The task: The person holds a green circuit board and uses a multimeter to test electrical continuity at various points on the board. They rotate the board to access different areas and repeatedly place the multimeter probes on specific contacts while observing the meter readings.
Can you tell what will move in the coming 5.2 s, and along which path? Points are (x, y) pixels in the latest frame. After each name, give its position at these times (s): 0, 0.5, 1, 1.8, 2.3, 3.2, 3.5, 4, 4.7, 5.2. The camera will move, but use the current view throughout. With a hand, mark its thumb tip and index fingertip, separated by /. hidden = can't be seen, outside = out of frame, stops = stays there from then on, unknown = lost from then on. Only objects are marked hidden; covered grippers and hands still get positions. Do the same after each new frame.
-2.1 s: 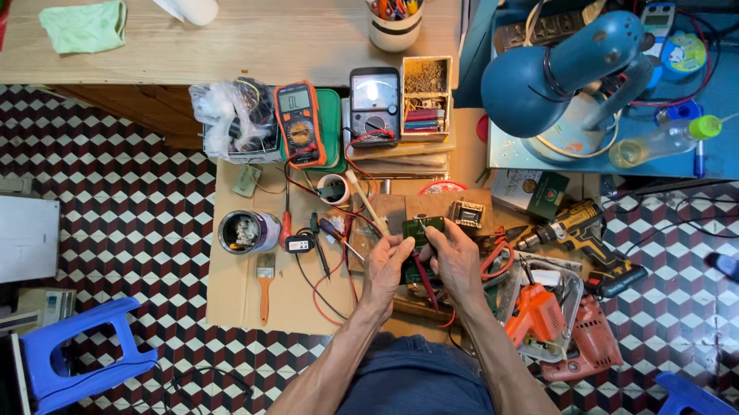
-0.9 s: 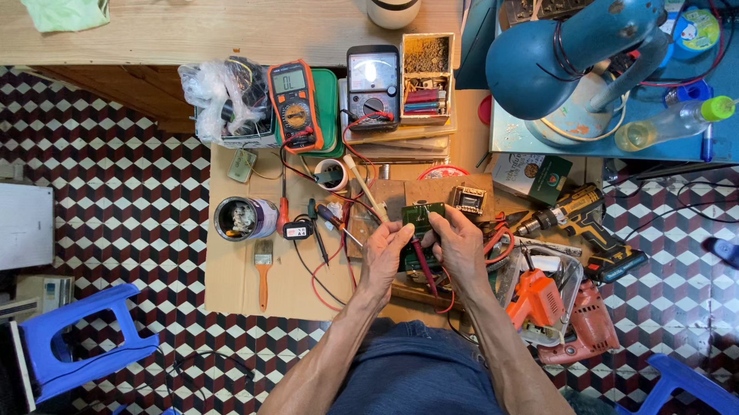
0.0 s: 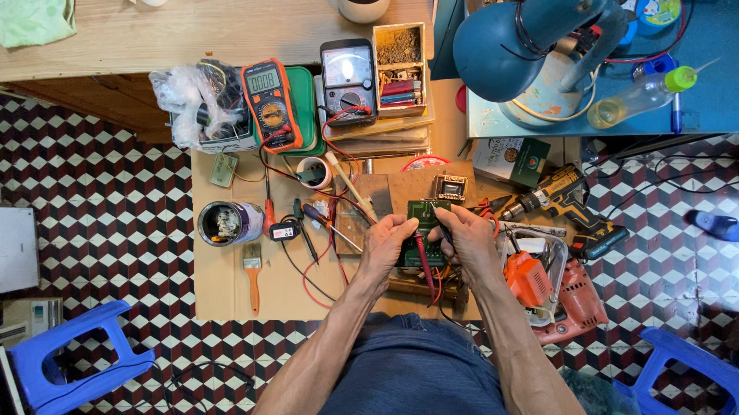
green circuit board: (426, 233) (428, 233) (434, 232) (460, 222) (438, 222) (435, 225) stops
red multimeter probe: (425, 262) (426, 262) (432, 261) (451, 250) (434, 251) (430, 254) stops
black multimeter probe: (443, 228) (445, 228) (451, 229) (482, 221) (503, 189) (504, 207) (490, 210) stops
left hand: (414, 221)/(414, 220) (416, 221)/(416, 219) (422, 221)/(421, 220) (444, 210)/(445, 209) (425, 207)/(428, 210) (420, 211)/(423, 211) (418, 215)/(421, 214) stops
right hand: (441, 209)/(436, 216) (442, 210)/(434, 216) (449, 210)/(442, 216) (476, 201)/(465, 209) (508, 203)/(509, 181) (489, 200)/(484, 191) (466, 206)/(464, 198) (464, 208)/(464, 198) (466, 206)/(463, 199) (472, 205)/(468, 199)

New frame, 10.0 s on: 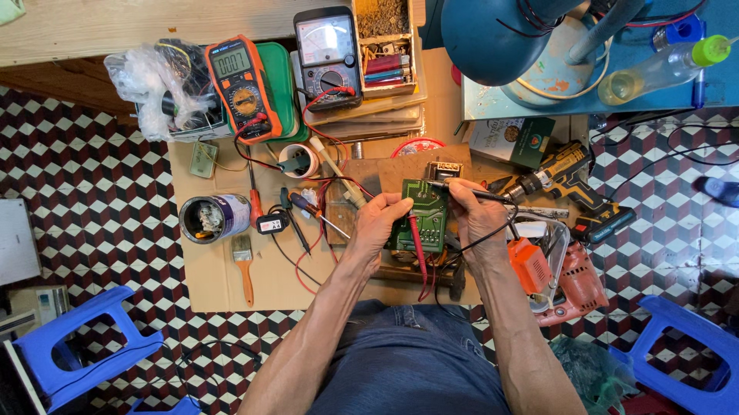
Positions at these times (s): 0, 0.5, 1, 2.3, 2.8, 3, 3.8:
green circuit board: (423, 216) (420, 215) (412, 210) stops
black multimeter probe: (479, 194) (475, 192) (467, 183) (471, 189) (480, 194) (481, 198) (476, 201)
left hand: (408, 201)/(410, 200) (403, 200)/(405, 200) (396, 195)/(397, 195) stops
right hand: (458, 188)/(453, 180) (454, 185)/(451, 178) (447, 177)/(445, 169) (447, 184)/(444, 175) (462, 185)/(452, 177) (464, 190)/(456, 183) (455, 194)/(448, 188)

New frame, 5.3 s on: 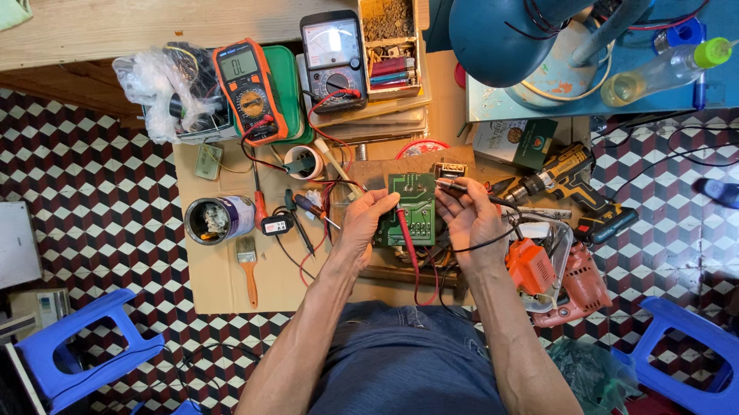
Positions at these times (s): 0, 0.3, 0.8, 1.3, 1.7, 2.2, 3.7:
green circuit board: (410, 210) (407, 202) (409, 189) (411, 201) (412, 204) (412, 208) (428, 214)
red multimeter probe: (408, 239) (404, 232) (394, 218) (403, 233) (407, 234) (407, 237) (420, 243)
black multimeter probe: (486, 197) (495, 197) (480, 177) (479, 186) (516, 234) (464, 233) (460, 207)
left hand: (393, 195)/(396, 193) (393, 188)/(396, 186) (396, 180)/(398, 174) (398, 187)/(400, 186) (398, 190)/(402, 188) (399, 193)/(401, 192) (412, 197)/(416, 197)
right hand: (473, 186)/(460, 182) (470, 183)/(461, 191) (464, 174)/(446, 181) (460, 187)/(448, 190) (512, 217)/(501, 207) (460, 233)/(456, 204) (444, 185)/(439, 190)

